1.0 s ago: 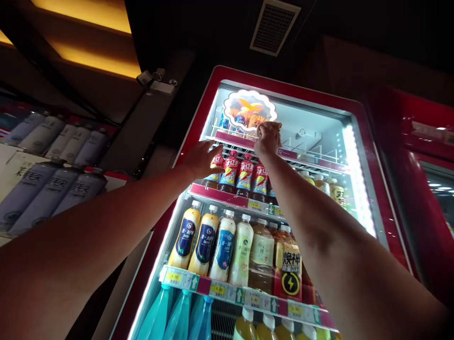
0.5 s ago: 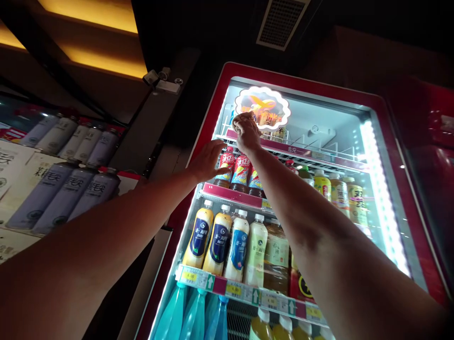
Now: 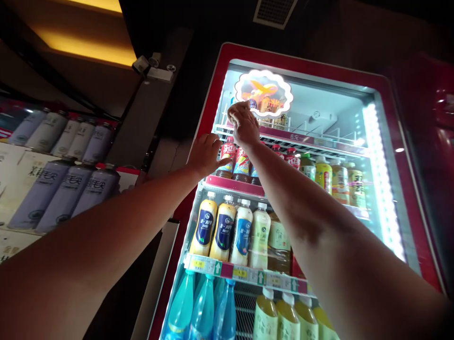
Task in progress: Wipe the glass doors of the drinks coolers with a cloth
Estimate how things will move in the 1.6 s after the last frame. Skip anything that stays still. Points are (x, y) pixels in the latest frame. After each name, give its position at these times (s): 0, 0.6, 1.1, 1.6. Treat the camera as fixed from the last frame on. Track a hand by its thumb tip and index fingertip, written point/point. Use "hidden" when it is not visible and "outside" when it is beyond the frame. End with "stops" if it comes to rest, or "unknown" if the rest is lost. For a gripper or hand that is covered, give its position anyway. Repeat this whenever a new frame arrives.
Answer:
brown cleaning cloth: (238, 113) (225, 123) (265, 124) (310, 130)
left hand: (233, 160)/(222, 146) (225, 165)/(223, 150) (235, 170)/(225, 153) (245, 169)/(227, 153)
right hand: (234, 122)/(227, 111) (225, 134)/(216, 123) (260, 135)/(252, 124) (300, 139)/(295, 128)

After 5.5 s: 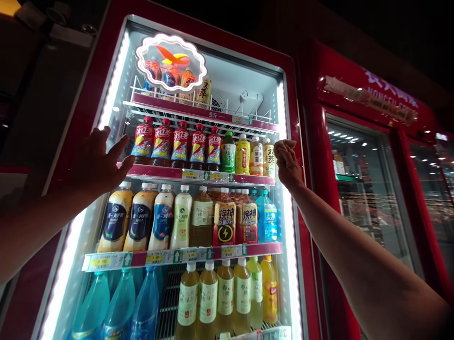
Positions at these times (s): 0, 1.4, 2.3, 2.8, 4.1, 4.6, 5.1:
brown cleaning cloth: (284, 149) hidden (177, 114) (157, 110) (111, 100) (103, 111) (135, 119)
left hand: (133, 157)/(126, 138) (131, 159)/(127, 137) (131, 160)/(126, 137) (132, 160)/(125, 135) (130, 159)/(117, 138) (122, 158)/(103, 133) (138, 168)/(123, 142)

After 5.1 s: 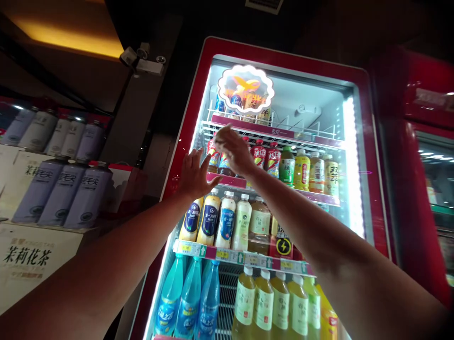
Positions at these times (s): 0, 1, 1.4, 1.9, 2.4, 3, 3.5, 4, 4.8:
brown cleaning cloth: (223, 138) (281, 145) (300, 151) (314, 154) (333, 162) (359, 170) (367, 179) (367, 184) (339, 183)
left hand: (221, 177)/(210, 156) (220, 181)/(217, 163) (217, 178)/(216, 163) (253, 184)/(253, 163) (266, 191)/(266, 171) (272, 192)/(265, 171) (268, 190)/(264, 171) stops
right hand: (223, 148)/(213, 144) (272, 157)/(266, 149) (291, 161)/(284, 152) (309, 165)/(303, 153) (330, 173)/(323, 161) (353, 179)/(344, 168) (357, 190)/(349, 177) (356, 194)/(348, 182) (335, 192)/(328, 180)

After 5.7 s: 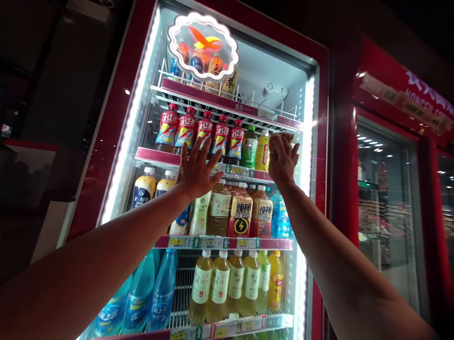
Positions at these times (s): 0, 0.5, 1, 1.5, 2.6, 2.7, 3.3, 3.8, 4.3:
brown cleaning cloth: (281, 143) (252, 138) (236, 138) (227, 132) (182, 119) (185, 114) (149, 120) (162, 120) (159, 132)
left hand: (222, 173)/(222, 150) (215, 172)/(220, 156) (203, 173)/(206, 152) (171, 163)/(167, 138) (162, 163)/(157, 139) (160, 165)/(156, 141) (144, 171)/(146, 152) (140, 176)/(141, 158) (140, 177)/(132, 140)
right hand: (270, 150)/(267, 138) (246, 148)/(241, 136) (230, 151)/(223, 137) (218, 144)/(214, 131) (173, 131)/(168, 120) (174, 127)/(168, 114) (141, 135)/(130, 120) (152, 137)/(143, 121) (151, 149)/(146, 134)

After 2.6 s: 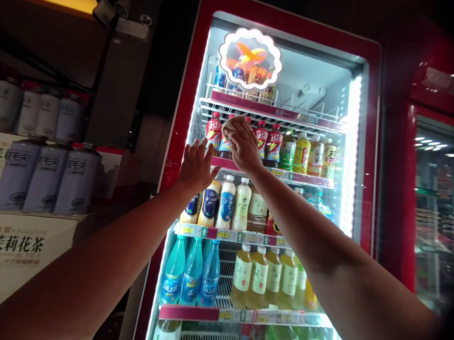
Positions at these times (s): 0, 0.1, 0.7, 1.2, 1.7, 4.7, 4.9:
brown cleaning cloth: (236, 127) (238, 123) (207, 129) (217, 129) (216, 140) hidden (328, 171)
left hand: (219, 166)/(213, 145) (217, 168)/(212, 148) (206, 173)/(204, 157) (202, 177)/(200, 161) (202, 178)/(196, 147) (233, 182)/(218, 156) (229, 180)/(218, 156)
right hand: (228, 138)/(221, 129) (228, 135)/(222, 123) (201, 142)/(192, 130) (209, 143)/(201, 130) (210, 154)/(205, 141) unknown

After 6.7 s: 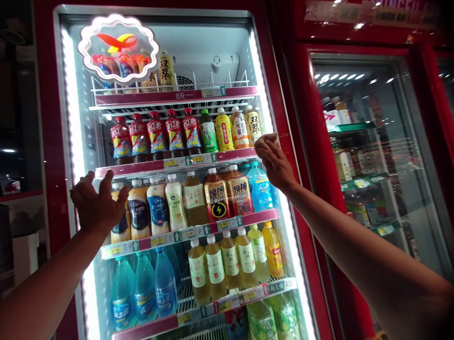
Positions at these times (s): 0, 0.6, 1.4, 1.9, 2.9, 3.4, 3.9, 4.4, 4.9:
brown cleaning cloth: (266, 144) (261, 147) (233, 154) (220, 151) (173, 161) (162, 153) (135, 170) (118, 174) (100, 167)
left hand: (127, 188)/(110, 170) (126, 188)/(110, 172) (126, 190)/(112, 172) (126, 190)/(114, 172) (125, 192)/(119, 180) (123, 199)/(118, 188) (113, 205)/(114, 190) (107, 208)/(96, 192) (104, 212)/(79, 193)
right hand: (262, 157)/(254, 148) (258, 157)/(252, 146) (230, 164)/(224, 157) (215, 167)/(206, 154) (175, 173)/(161, 157) (159, 170)/(147, 153) (136, 182)/(122, 169) (116, 190)/(102, 180) (94, 185)/(87, 177)

